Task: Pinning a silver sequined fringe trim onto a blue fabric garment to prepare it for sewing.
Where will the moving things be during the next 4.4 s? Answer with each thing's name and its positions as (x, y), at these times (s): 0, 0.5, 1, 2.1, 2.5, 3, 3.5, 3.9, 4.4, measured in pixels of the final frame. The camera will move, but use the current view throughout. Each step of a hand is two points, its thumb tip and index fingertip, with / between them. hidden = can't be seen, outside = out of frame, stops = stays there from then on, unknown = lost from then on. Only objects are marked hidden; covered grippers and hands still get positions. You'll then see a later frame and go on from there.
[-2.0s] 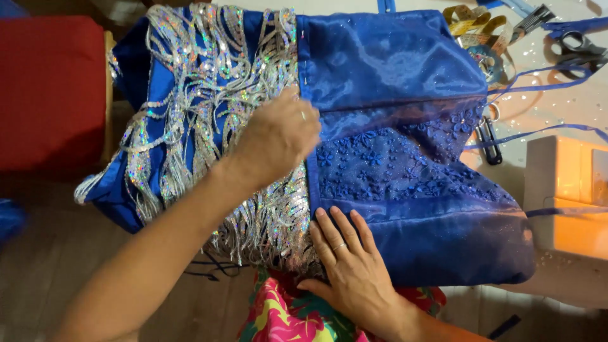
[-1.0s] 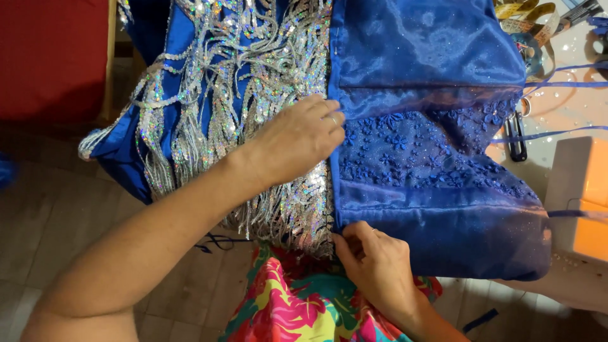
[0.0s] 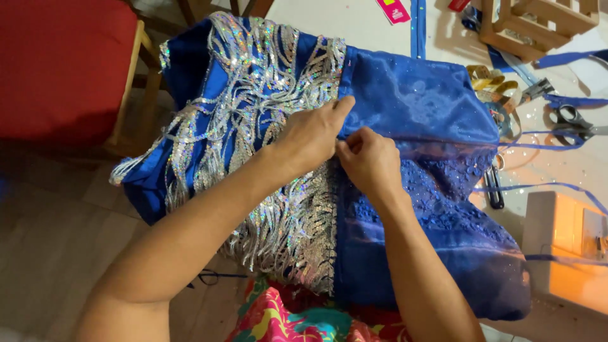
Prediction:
silver sequined fringe trim: (266, 138) (281, 182) (282, 182) (279, 175) (283, 178) (285, 176) (282, 173) (276, 169) (277, 152)
left hand: (329, 136)/(351, 104) (346, 110)/(348, 120) (349, 109)/(355, 117) (319, 105)/(327, 107) (345, 124)/(354, 132) (340, 120)/(356, 120) (343, 120)/(350, 130) (349, 117)/(341, 126) (341, 87)/(349, 84)
right hand: (340, 145)/(350, 148) (350, 142)/(350, 147) (348, 137)/(349, 146) (352, 132)/(353, 143) (352, 136)/(352, 142) (346, 139)/(349, 147) (342, 157)/(348, 152) (333, 172)/(337, 156) (337, 165)/(336, 157)

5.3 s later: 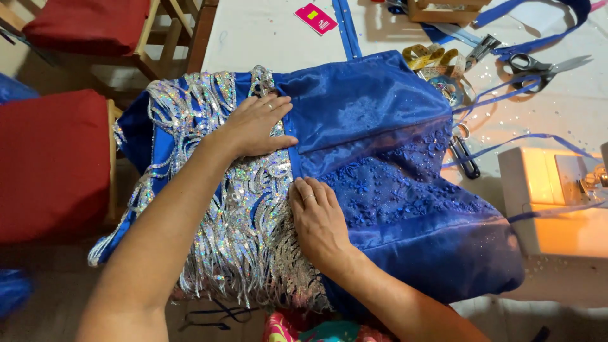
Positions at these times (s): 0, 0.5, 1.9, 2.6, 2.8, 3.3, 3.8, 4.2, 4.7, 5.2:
blue satin garment: (366, 181) (364, 182) (351, 180) (355, 183) (355, 183) (352, 183) (366, 176) stops
silver sequined fringe trim: (242, 181) (220, 167) (216, 169) (221, 170) (220, 172) (212, 179) (212, 183) stops
small sewing pin: hidden hidden hidden hidden hidden (432, 91) (301, 180) stops
left hand: (297, 141)/(291, 106) (301, 176)/(299, 169) (306, 199)/(291, 175) stops
right hand: (298, 208)/(292, 187) (295, 216)/(289, 189) (444, 98)/(464, 91) (465, 89)/(469, 103) (469, 89)/(474, 104) (431, 78)/(439, 51) (313, 181)/(303, 177) (313, 176)/(311, 174) (307, 176)/(305, 174) (309, 179)/(307, 177)

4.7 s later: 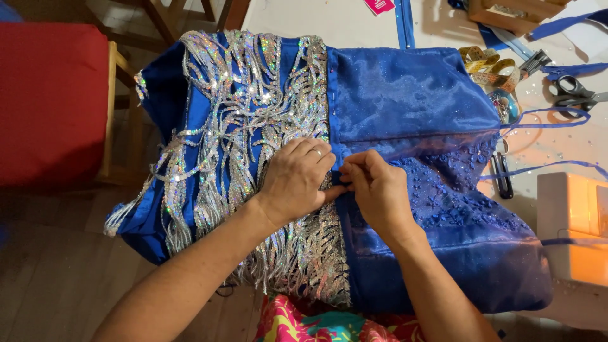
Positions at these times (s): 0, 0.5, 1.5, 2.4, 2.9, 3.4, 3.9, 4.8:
silver sequined fringe trim: (249, 157) (250, 156) (253, 160) (259, 181) (270, 177) (281, 186) (300, 200) (300, 194)
left hand: (348, 190)/(331, 160) (347, 191)/(331, 159) (349, 192)/(330, 158) (190, 163)/(187, 156) (240, 143)/(226, 131) (287, 145)/(260, 124) (352, 151)/(300, 132) (340, 151)/(307, 127)
right hand: (351, 166)/(347, 163) (353, 169)/(350, 167) (342, 179)/(348, 184) (342, 186)/(344, 184) (344, 185)/(341, 175) (344, 185)/(342, 170) stops

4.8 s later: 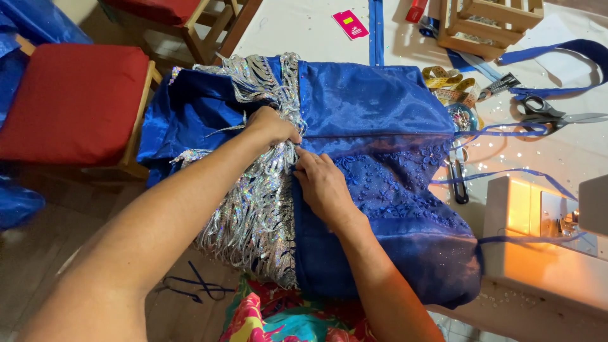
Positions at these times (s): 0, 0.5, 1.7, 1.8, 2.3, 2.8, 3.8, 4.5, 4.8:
blue satin garment: (361, 176) (360, 176) (361, 177) (361, 177) (361, 176) (361, 174) (343, 175) (331, 173) (342, 175)
silver sequined fringe trim: (266, 181) (261, 179) (260, 175) (261, 175) (260, 174) (260, 174) (232, 158) (218, 123) (204, 152)
left hand: (302, 145)/(279, 124) (302, 133)/(279, 122) (293, 135)/(284, 127) (292, 135)/(283, 128) (294, 136)/(281, 129) (294, 137)/(280, 130) (184, 112)/(171, 105) (236, 161)/(235, 153) (273, 166)/(268, 145)
right hand: (296, 172)/(295, 155) (300, 170)/(302, 168) (296, 165)/(301, 166) (296, 165)/(301, 166) (294, 165)/(302, 167) (297, 160)/(304, 162) (291, 131)/(302, 122) (253, 108)/(270, 116) (287, 108)/(298, 113)

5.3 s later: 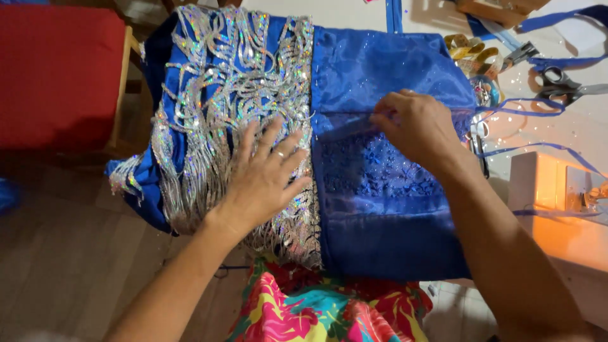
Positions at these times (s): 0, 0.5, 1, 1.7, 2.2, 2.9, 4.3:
blue satin garment: (375, 157) (382, 156) (385, 142) (386, 133) (400, 134) (402, 131) (390, 133)
silver sequined fringe trim: (228, 138) (243, 133) (241, 130) (241, 123) (241, 116) stops
left hand: (309, 173)/(303, 148) (185, 136)/(149, 138) (170, 104)/(155, 100) (170, 105)/(150, 102) (394, 185)/(387, 133) (404, 194)/(394, 133) (329, 166)/(339, 134)
right hand: (371, 121)/(376, 112) (450, 130)/(486, 117) (464, 92)/(465, 98) (437, 145)/(442, 131) (436, 145)/(440, 142) (417, 151)/(423, 142) (405, 181)/(412, 155)

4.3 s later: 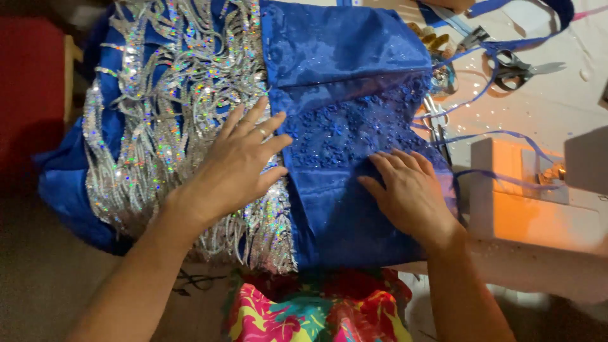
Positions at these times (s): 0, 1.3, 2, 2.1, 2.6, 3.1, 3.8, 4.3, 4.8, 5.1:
blue satin garment: (347, 133) (342, 138) (333, 131) (334, 133) (335, 132) (337, 132) (332, 130) (328, 131) (331, 127) (336, 131)
silver sequined fringe trim: (185, 128) (199, 124) (192, 119) (192, 118) (193, 118) (194, 120) (187, 124) (185, 123) (182, 113) (184, 115)
left hand: (285, 173)/(292, 139) (279, 146)/(291, 134) (282, 151)/(289, 156) (286, 146)/(292, 156) (290, 146)/(299, 146) (293, 146)/(303, 150) (297, 151)/(294, 157) (283, 148)/(278, 159) (256, 161)/(259, 155) (279, 163)/(281, 124)
right hand: (365, 182)/(371, 153) (315, 275)/(328, 281) (288, 187)/(293, 194) (293, 184)/(294, 193) (292, 183)/(296, 193) (292, 176)/(299, 184) (286, 188)/(296, 184) (279, 194)/(282, 184) (283, 201)/(275, 180) (286, 207)/(274, 179)

